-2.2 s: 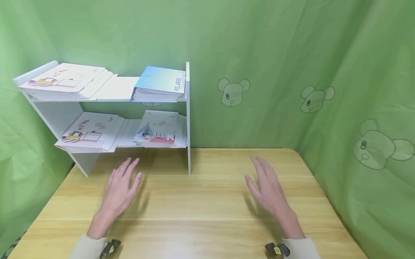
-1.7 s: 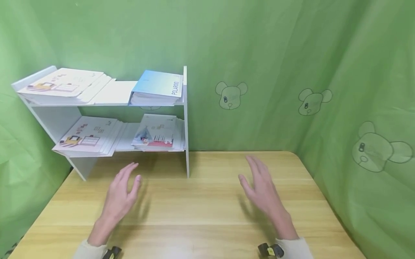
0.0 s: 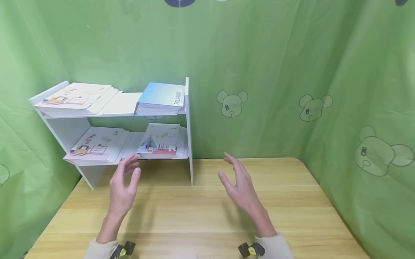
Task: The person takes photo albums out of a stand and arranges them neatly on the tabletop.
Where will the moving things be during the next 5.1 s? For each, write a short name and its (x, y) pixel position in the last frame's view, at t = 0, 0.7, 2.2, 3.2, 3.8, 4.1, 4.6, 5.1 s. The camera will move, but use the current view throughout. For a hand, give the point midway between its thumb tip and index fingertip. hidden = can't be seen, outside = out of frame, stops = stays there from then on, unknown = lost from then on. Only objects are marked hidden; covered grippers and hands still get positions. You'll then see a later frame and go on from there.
left hand: (148, 162) (149, 154) (150, 139) (146, 128) (143, 122) (141, 118) (138, 112) (140, 109)
right hand: (232, 162) (220, 154) (207, 139) (206, 127) (204, 121) (201, 118) (199, 115) (196, 113)

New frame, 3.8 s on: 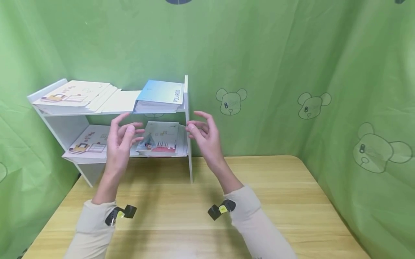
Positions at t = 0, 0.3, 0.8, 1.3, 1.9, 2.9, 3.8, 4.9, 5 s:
left hand: (142, 120) (139, 116) (137, 110) (139, 106) (141, 103) (146, 101) stops
right hand: (203, 119) (200, 115) (198, 113) (195, 111) (193, 107) (191, 105) (191, 109) (189, 116) (188, 117)

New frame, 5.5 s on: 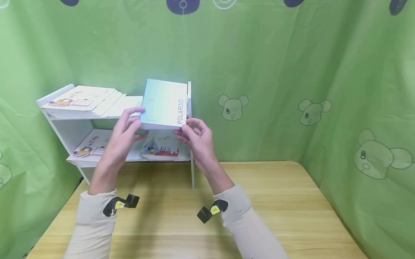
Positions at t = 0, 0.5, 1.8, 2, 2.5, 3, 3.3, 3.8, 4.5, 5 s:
blue Polaroid photo album: (164, 104) (165, 106) (162, 124) (161, 127) (158, 139) (158, 147) (160, 150) (165, 154) (173, 154) (174, 154)
left hand: (153, 115) (153, 119) (149, 141) (148, 145) (144, 152) (145, 161) (146, 164) (152, 166) (160, 165) (162, 165)
right hand: (194, 124) (197, 127) (195, 136) (195, 139) (192, 147) (191, 156) (193, 160) (197, 163) (204, 164) (206, 164)

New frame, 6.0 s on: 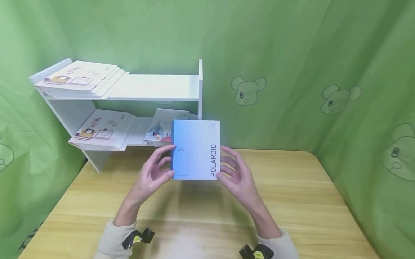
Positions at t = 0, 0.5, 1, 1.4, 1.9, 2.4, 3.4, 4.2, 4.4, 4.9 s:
blue Polaroid photo album: (196, 150) (200, 149) (207, 146) (215, 144) (223, 143) (231, 142) (245, 143) (255, 143) (257, 143) (260, 144)
left hand: (184, 159) (186, 159) (194, 155) (202, 153) (210, 152) (217, 152) (232, 150) (242, 150) (244, 150) (249, 151)

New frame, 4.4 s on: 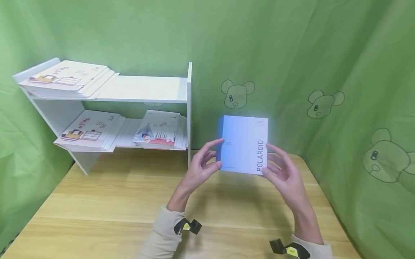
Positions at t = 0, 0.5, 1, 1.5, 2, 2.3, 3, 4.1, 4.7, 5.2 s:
blue Polaroid photo album: (244, 145) (247, 146) (253, 147) (256, 149) (255, 151) (255, 152) (257, 154) (264, 155) (270, 158) (271, 160)
left hand: (231, 152) (236, 153) (242, 154) (246, 157) (246, 158) (247, 160) (250, 161) (259, 163) (265, 165) (267, 167)
right hand: (275, 158) (280, 159) (284, 161) (287, 161) (286, 163) (285, 164) (286, 164) (294, 166) (300, 167) (301, 169)

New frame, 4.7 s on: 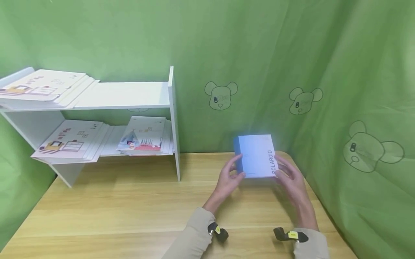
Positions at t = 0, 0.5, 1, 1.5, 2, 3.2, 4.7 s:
blue Polaroid photo album: (257, 156) (258, 158) (256, 161) (255, 162) (254, 163) (254, 165) (252, 168)
left hand: (252, 163) (255, 165) (253, 167) (253, 167) (252, 169) (252, 170) (254, 172)
right hand: (285, 163) (286, 165) (284, 167) (283, 168) (282, 169) (281, 171) (280, 175)

